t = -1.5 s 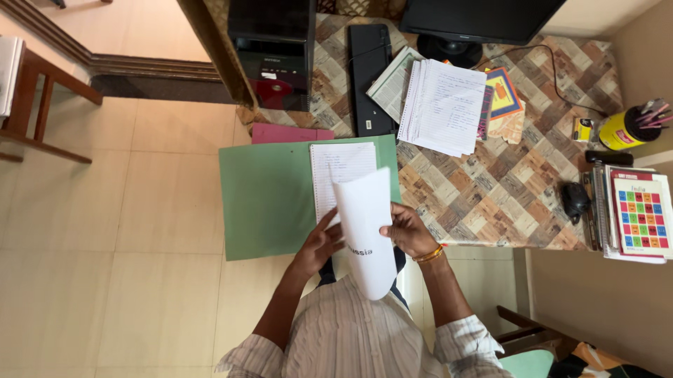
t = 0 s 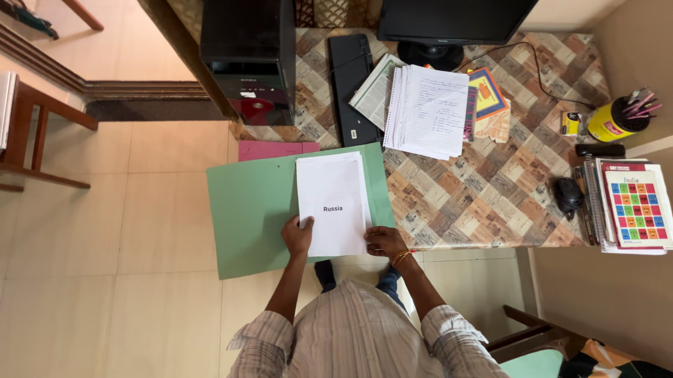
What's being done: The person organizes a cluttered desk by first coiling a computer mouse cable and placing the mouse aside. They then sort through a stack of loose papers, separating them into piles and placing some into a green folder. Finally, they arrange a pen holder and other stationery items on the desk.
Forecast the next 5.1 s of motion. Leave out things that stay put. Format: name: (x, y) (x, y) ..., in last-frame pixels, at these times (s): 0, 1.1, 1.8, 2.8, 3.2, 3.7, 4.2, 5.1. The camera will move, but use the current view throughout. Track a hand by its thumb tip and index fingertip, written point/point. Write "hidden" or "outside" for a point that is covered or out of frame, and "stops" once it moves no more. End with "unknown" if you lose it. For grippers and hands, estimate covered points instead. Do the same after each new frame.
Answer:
white sheet printed "Russia": (332, 206) (336, 199) (317, 189) (317, 189) (317, 189) (317, 189) (317, 189) hidden
handwritten lined sheet: (436, 111) (436, 111) (436, 111) (441, 100) (453, 120) (379, 196) (337, 192) (322, 194)
left hand: (312, 217)/(307, 219) (310, 224)/(305, 221) (361, 173)/(355, 160) (400, 167)/(394, 146) (399, 174)/(389, 164) (338, 189)/(337, 180) (306, 184)/(299, 170) (299, 216)/(292, 197)
right hand: (367, 237)/(367, 234) (370, 221)/(371, 219) (434, 167)/(442, 161) (450, 140)/(455, 139) (468, 164)/(467, 160) (414, 217)/(410, 212) (376, 221)/(373, 215) (355, 227)/(354, 219)

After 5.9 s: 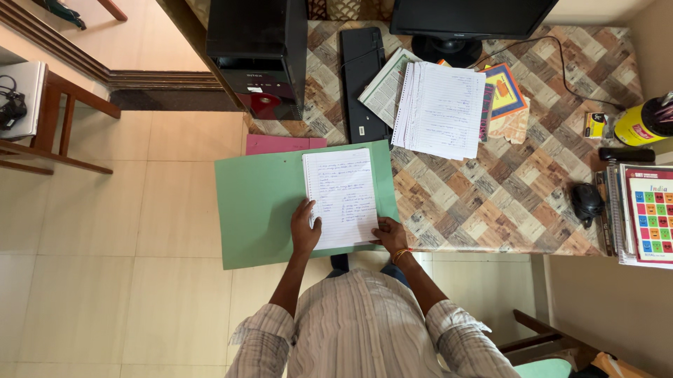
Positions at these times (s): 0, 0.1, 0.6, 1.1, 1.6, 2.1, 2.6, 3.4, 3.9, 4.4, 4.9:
handwritten lined sheet: (448, 110) (448, 110) (448, 110) (448, 110) (448, 110) (443, 103) (452, 114) (450, 167) (438, 197) (376, 204) (346, 189)
left hand: (318, 218)/(313, 201) (318, 218)/(313, 201) (315, 218)/(310, 203) (351, 184)/(350, 166) (412, 158)/(411, 130) (411, 160)/(411, 133) (410, 171)/(409, 144) (396, 203)/(393, 174) (394, 195)/(399, 186) (337, 190)/(342, 186) (315, 190)/(307, 184)
right hand: (373, 229)/(373, 221) (372, 229)/(373, 221) (372, 230)/(373, 221) (428, 198)/(432, 190) (457, 148)/(467, 138) (456, 145)/(463, 143) (464, 152)/(468, 146) (467, 167)/(470, 166) (473, 155)/(457, 154) (406, 201)/(402, 199) (378, 214)/(375, 212)

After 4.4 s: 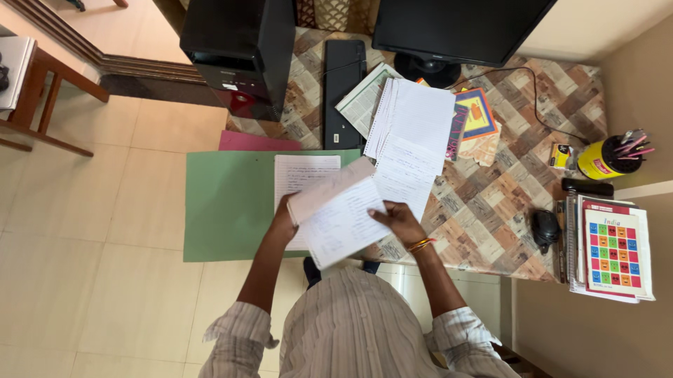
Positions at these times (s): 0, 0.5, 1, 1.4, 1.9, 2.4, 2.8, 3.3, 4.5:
handwritten lined sheet: (339, 215) (315, 196) (317, 199) (317, 198) (311, 193) (311, 193) (311, 193) (311, 193) hidden
handwritten lined sheet: (405, 177) (405, 177) (405, 177) (405, 177) (405, 177) (421, 166) (434, 164) (439, 162) (303, 211)
left hand: (307, 196)/(313, 193) (287, 194)/(280, 187) (287, 204)/(285, 192) (287, 206)/(285, 192) (317, 185)/(316, 171) (377, 180)/(371, 158) (382, 177)/(379, 164) (381, 205)/(390, 203) (280, 213)/(280, 192)
right hand: (371, 215)/(368, 212) (347, 223)/(345, 221) (344, 227)/(345, 222) (344, 225)/(344, 221) (384, 210)/(387, 206) (413, 199)/(422, 189) (422, 201)/(424, 192) (459, 183)/(419, 188) (340, 233)/(338, 227)

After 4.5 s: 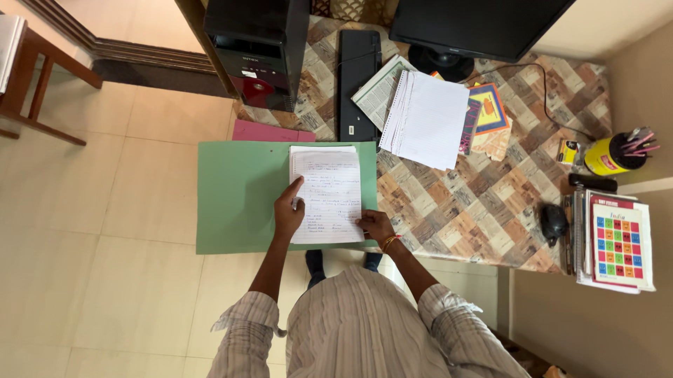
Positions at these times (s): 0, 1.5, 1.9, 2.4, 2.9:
handwritten lined sheet: (328, 197) (317, 182) stops
blank lined sheet: (432, 120) (432, 120) (432, 120) (431, 107) (448, 106)
left hand: (299, 200)/(300, 179) (351, 170)/(355, 147) (389, 158)/(387, 135) (384, 162)/(380, 141) (383, 162)/(382, 140)
right hand: (357, 221)/(354, 216) (423, 184)/(424, 183) (439, 161)/(449, 149) (436, 149)/(441, 149) (456, 144)/(458, 148)

